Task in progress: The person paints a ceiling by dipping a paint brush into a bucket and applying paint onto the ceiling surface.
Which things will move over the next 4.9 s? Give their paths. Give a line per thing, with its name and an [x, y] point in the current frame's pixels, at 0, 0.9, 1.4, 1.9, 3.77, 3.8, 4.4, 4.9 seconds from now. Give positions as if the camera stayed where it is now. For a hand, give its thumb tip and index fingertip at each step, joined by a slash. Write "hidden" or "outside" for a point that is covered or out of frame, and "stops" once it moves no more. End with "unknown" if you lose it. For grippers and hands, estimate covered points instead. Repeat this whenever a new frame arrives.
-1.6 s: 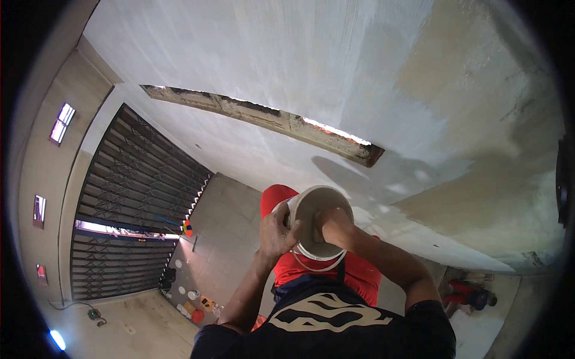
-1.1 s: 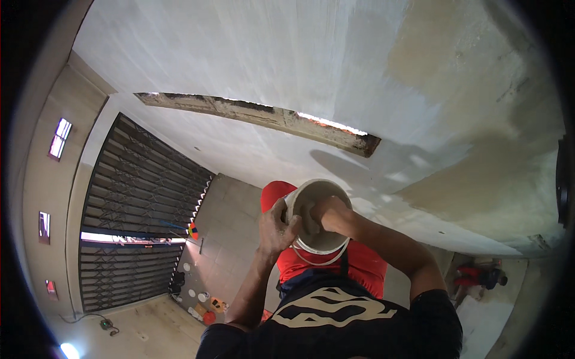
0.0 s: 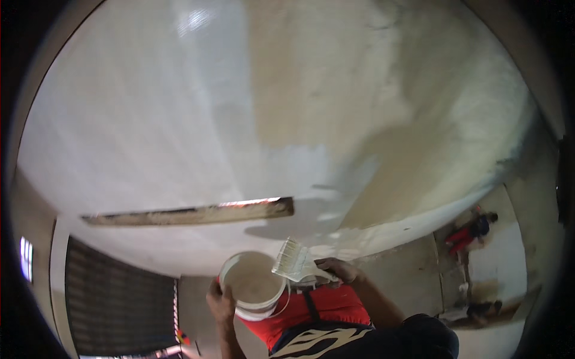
wide white paint brush: [301, 264] [382, 142] [385, 147] [369, 167] [359, 198] [362, 193] [386, 132] [391, 141]
left hand: [229, 284]/[228, 280] [229, 281]/[225, 288] [228, 281]/[228, 287] [229, 281]/[229, 283] [227, 282]/[223, 291] [228, 282]/[224, 291] [229, 281]/[227, 288] [229, 280]/[224, 291]
right hand: [321, 266]/[310, 272] [384, 172]/[385, 152] [391, 164]/[388, 152] [371, 188]/[370, 174] [359, 206]/[357, 200] [364, 201]/[362, 195] [388, 162]/[387, 145] [393, 157]/[392, 148]

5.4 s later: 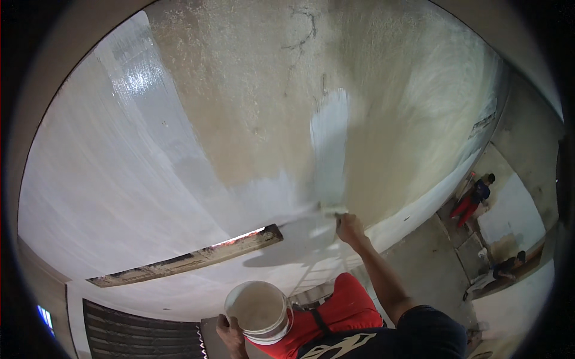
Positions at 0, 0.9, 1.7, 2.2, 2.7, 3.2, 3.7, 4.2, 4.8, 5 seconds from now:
wide white paint brush: [335, 210] [331, 217] [340, 161] [348, 157] [344, 177] [356, 117] [337, 214] [360, 105] [344, 205] [350, 137]
right hand: [339, 218]/[336, 211] [335, 223]/[330, 216] [347, 182]/[344, 170] [362, 167]/[359, 158] [354, 193]/[351, 182] [369, 142]/[365, 130] [348, 220]/[343, 212] [371, 130]/[366, 115] [353, 212]/[348, 206] [363, 157]/[358, 147]

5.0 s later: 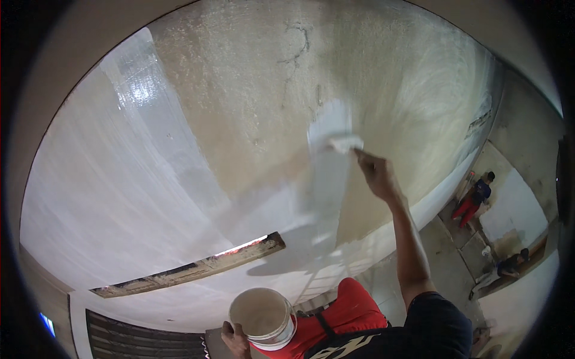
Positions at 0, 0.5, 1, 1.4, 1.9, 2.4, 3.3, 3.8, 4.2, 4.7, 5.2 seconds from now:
white plastic paint bucket: [262, 318] [262, 318] [262, 318] [262, 317] [262, 317] [262, 317] [263, 319] [273, 315] stops
wide white paint brush: [348, 144] [335, 225] [322, 121] [328, 205] [324, 85] [335, 196] [320, 212] [284, 314] [282, 316] [271, 317] [278, 321]
left hand: [237, 322]/[237, 331] [238, 322]/[238, 331] [238, 323]/[238, 330] [238, 321]/[238, 332] [232, 320]/[239, 328] [237, 323]/[236, 332] [240, 321]/[239, 329] [257, 324]/[250, 330] stops
right hand: [361, 164]/[356, 154] [341, 231]/[335, 222] [337, 154]/[330, 135] [338, 217]/[334, 207] [337, 120]/[333, 99] [343, 204]/[339, 198] [336, 227]/[332, 212] [298, 311]/[290, 315] [286, 316]/[285, 315] [274, 317]/[275, 318] [289, 314]/[288, 315]

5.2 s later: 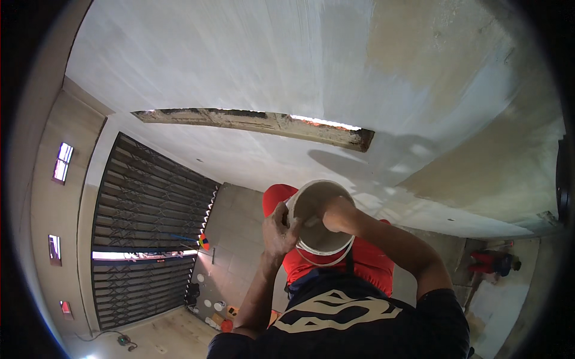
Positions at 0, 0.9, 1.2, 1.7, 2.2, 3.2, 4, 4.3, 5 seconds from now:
white plastic paint bucket: [323, 217] [318, 210] [310, 211] stops
wide white paint brush: [313, 220] [340, 200] [348, 213] [463, 86] [430, 129] [449, 103] [435, 124] [473, 73] [455, 74]
left hand: [297, 218]/[286, 219] [293, 206]/[281, 211] [289, 198]/[279, 205] [290, 197]/[283, 199] [289, 198]/[281, 199] [286, 199]/[278, 203] stops
right hand: [328, 219]/[325, 219] [362, 208]/[353, 200] [371, 220]/[361, 219] [459, 130]/[468, 103] [425, 156]/[435, 133] [450, 126]/[453, 107] [434, 142]/[436, 128] [466, 115]/[473, 93] [450, 114]/[456, 91]

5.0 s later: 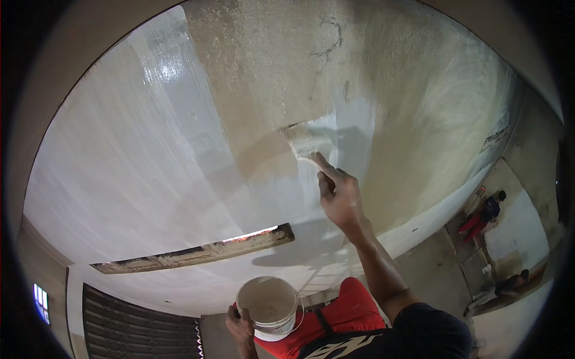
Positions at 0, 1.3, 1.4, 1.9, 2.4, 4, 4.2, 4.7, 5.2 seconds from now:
wide white paint brush: [312, 148] [320, 229] [331, 211] [330, 195] [313, 150] [296, 213] [278, 178] [266, 159] [258, 152]
right hand: [323, 182]/[319, 161] [326, 238]/[322, 227] [337, 227]/[333, 214] [336, 217]/[333, 202] [326, 177]/[322, 158] [300, 238]/[298, 222] [291, 209]/[288, 186] [275, 201]/[273, 170] [273, 201]/[268, 169]

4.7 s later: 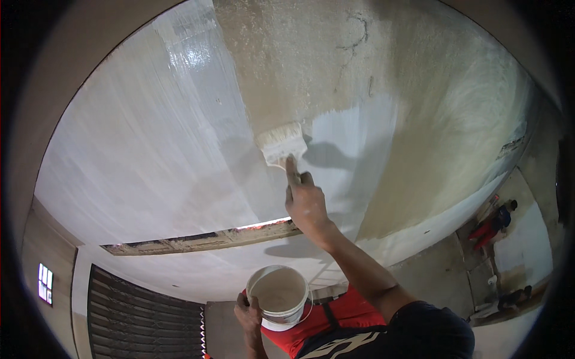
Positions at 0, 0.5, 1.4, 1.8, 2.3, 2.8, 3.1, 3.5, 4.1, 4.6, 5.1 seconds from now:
wide white paint brush: [285, 149] [278, 142] [287, 199] [278, 165] [283, 202] [198, 56] [184, 35] [189, 42] [189, 59] [202, 39] [285, 269]
right hand: [291, 191]/[292, 160] [290, 190]/[287, 158] [291, 227]/[293, 204] [283, 193]/[282, 172] [288, 229]/[290, 205] [209, 116]/[211, 71] [188, 83]/[197, 43] [193, 86]/[200, 51] [193, 107]/[200, 70] [211, 90]/[214, 54] [314, 272]/[299, 257]

